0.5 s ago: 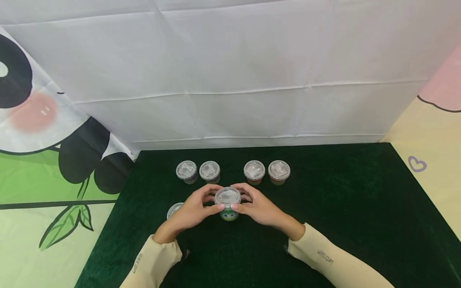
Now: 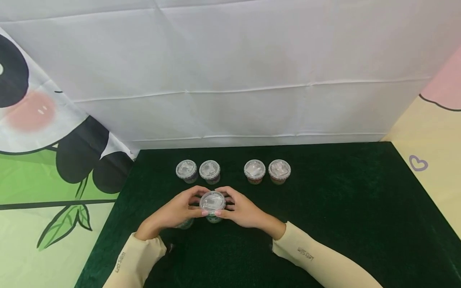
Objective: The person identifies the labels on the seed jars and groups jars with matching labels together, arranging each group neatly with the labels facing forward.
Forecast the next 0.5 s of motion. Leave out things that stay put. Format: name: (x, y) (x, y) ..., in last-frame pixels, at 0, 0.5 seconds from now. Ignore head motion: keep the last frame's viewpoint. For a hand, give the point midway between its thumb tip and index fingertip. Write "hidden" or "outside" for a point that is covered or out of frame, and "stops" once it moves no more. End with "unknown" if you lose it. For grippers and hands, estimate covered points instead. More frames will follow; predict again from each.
right hand: (211, 199) (203, 205)

